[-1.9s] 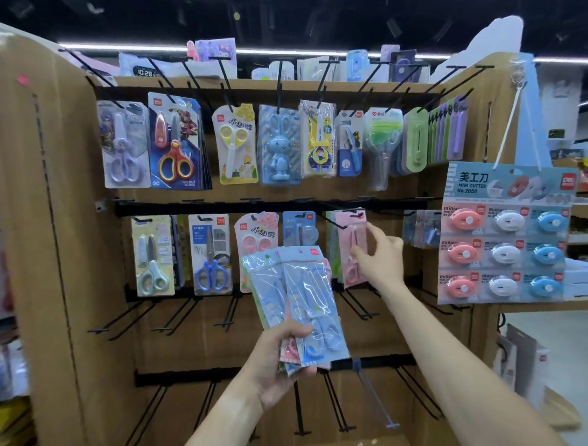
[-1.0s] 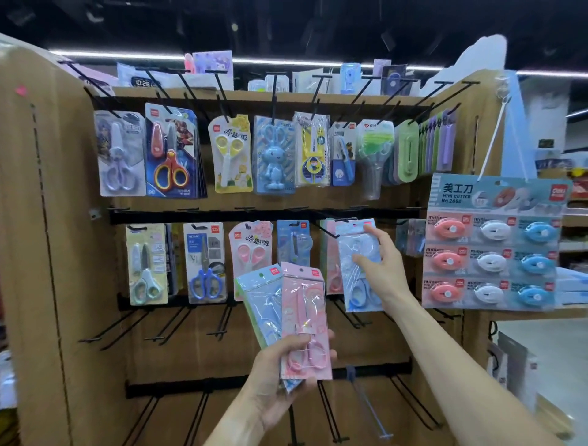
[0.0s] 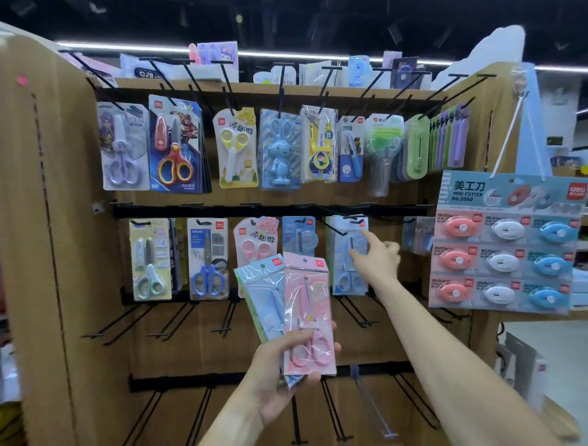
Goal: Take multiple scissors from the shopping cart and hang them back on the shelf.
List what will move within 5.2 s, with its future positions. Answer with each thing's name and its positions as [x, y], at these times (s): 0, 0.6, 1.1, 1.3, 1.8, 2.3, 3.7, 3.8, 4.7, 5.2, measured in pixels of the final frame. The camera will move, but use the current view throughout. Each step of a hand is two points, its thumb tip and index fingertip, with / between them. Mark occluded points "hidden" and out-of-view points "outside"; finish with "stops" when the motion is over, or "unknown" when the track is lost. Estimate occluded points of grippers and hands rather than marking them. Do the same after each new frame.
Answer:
pink scissors in pink sleeve: [308, 314] [362, 293] [373, 268] [370, 263] [368, 261] [353, 257] [342, 261] hidden hidden hidden
blue scissors in blue sleeve: [267, 302] [294, 326] [296, 328] [296, 326] [293, 325] [297, 327] [365, 262] [357, 259] [337, 258] [337, 258]
green scissors in green sleeve: hidden [259, 310] [260, 311] [260, 308] [254, 307] [258, 307] [310, 327] [309, 326] [370, 263] [359, 258]
green scissors in green sleeve: hidden hidden hidden hidden hidden hidden [270, 313] [270, 311] [301, 335] [295, 331]
left hand: [323, 341]/[332, 330] [305, 322]/[322, 328] [307, 318]/[328, 327] [308, 319]/[329, 326] [302, 315]/[323, 325] [309, 328]/[318, 338] [313, 318]/[335, 348] [311, 318]/[337, 349] [312, 322]/[326, 341] [306, 320]/[320, 339]
right hand: [354, 249]/[363, 229] [357, 274]/[387, 251] [365, 252]/[373, 225] [361, 247]/[370, 217] [360, 245]/[374, 217] [352, 260]/[367, 233] [363, 242]/[369, 219] [357, 243]/[361, 220] [372, 250]/[378, 223] [366, 247]/[367, 221]

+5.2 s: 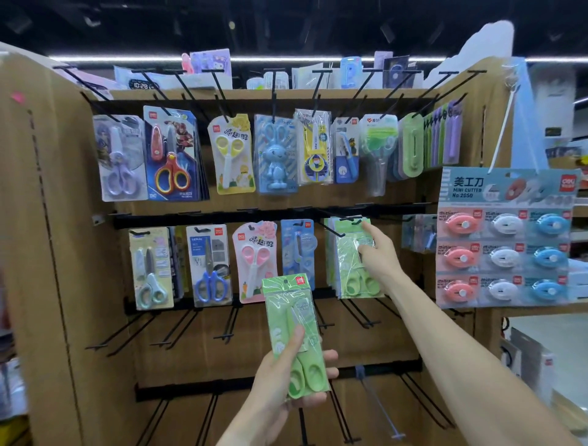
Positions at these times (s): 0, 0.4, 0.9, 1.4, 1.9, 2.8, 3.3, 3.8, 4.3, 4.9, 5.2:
green scissors in green sleeve: [296, 335] [315, 335] [369, 268] [370, 260] [361, 259] hidden hidden hidden hidden hidden hidden
left hand: [306, 323]/[322, 342] [330, 333]/[336, 342] [363, 302]/[359, 300] [364, 293]/[353, 287] [355, 294]/[336, 275] outside outside outside outside outside outside
right hand: [365, 247]/[365, 221] [316, 313]/[331, 298] [361, 250]/[372, 225] [361, 244]/[370, 218] [354, 246]/[360, 221] outside outside outside outside outside outside

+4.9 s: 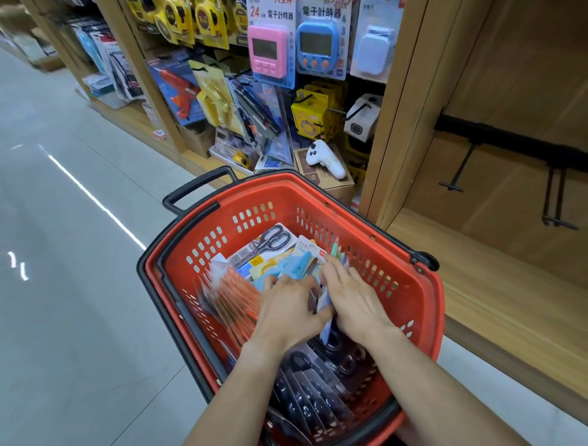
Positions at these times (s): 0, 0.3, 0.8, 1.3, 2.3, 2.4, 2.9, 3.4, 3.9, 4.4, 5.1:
teal and orange scissors pack: hidden hidden [352, 256] outside hidden hidden hidden hidden hidden hidden hidden
left hand: [332, 303]/[319, 295] [314, 292]/[309, 294] [308, 237]/[312, 261] outside/[583, 337] unknown
right hand: [345, 303]/[325, 276] [339, 312]/[323, 251] [333, 276]/[339, 257] outside/[569, 271] unknown

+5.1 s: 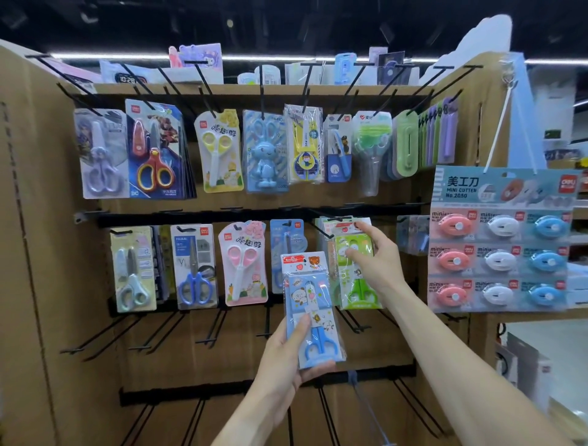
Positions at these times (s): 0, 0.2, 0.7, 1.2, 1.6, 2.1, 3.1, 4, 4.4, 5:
green cartoon scissors pack: [355, 264] [352, 263] [354, 262] [342, 239] hidden hidden hidden hidden hidden hidden
blue cartoon scissors pack: [312, 310] [311, 310] [311, 311] [329, 307] [360, 270] [353, 261] hidden hidden hidden hidden
blue scissors pack with yellow spring: hidden hidden hidden [300, 296] [315, 309] [313, 306] [354, 257] [354, 260] [353, 261] [345, 259]
left hand: [311, 315]/[314, 308] [309, 315]/[312, 308] [308, 316]/[310, 308] [323, 313]/[326, 308] [311, 312]/[323, 311] [306, 311]/[317, 308] [355, 300]/[336, 267] [347, 304]/[333, 276] [342, 305]/[330, 276] [338, 303]/[327, 273]
right hand: [347, 249]/[355, 220] [346, 245]/[355, 215] [342, 247]/[351, 219] [321, 284]/[344, 274] [350, 250]/[375, 234] [340, 240]/[352, 217] [348, 247]/[360, 222] [348, 248]/[353, 219] [347, 249]/[352, 220] [337, 251]/[349, 223]

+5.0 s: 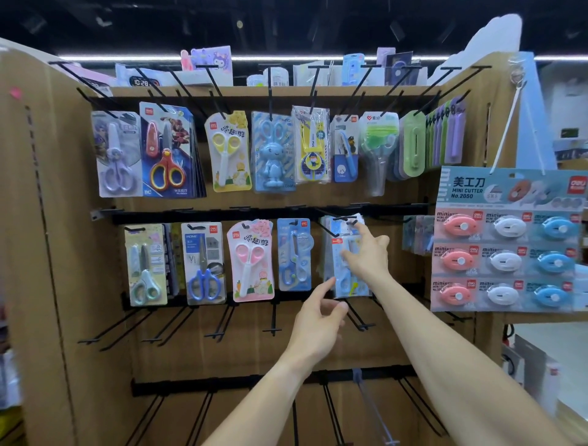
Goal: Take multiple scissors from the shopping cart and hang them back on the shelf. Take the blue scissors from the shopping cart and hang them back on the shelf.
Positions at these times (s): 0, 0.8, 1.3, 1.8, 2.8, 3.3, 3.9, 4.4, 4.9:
left hand: [342, 300]/[332, 272] outside outside outside outside outside outside outside outside
right hand: [343, 250]/[355, 223] outside outside outside outside outside outside outside outside

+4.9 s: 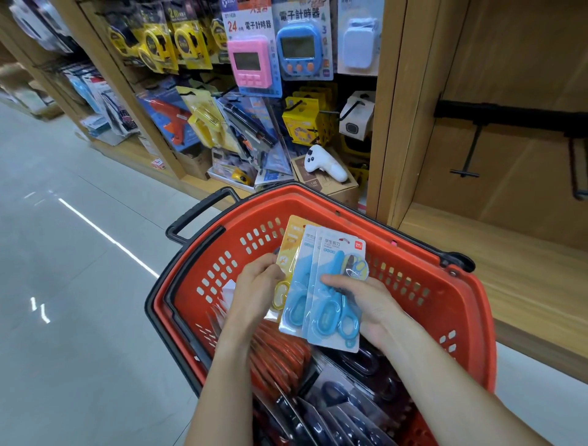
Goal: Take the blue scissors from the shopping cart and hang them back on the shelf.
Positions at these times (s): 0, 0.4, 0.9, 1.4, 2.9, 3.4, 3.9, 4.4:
turquoise scissors on white card: [336, 291] [361, 269] outside hidden hidden hidden hidden hidden
stack of turquoise scissors cards: [300, 285] [316, 261] [581, 238] hidden hidden hidden hidden hidden
yellow scissors on orange card: [287, 267] [295, 250] [458, 211] hidden hidden hidden hidden hidden
left hand: [279, 276]/[285, 280] [289, 259]/[302, 255] [432, 225]/[455, 215] unknown
right hand: [319, 283]/[320, 275] [345, 260]/[347, 243] outside/[576, 213] unknown

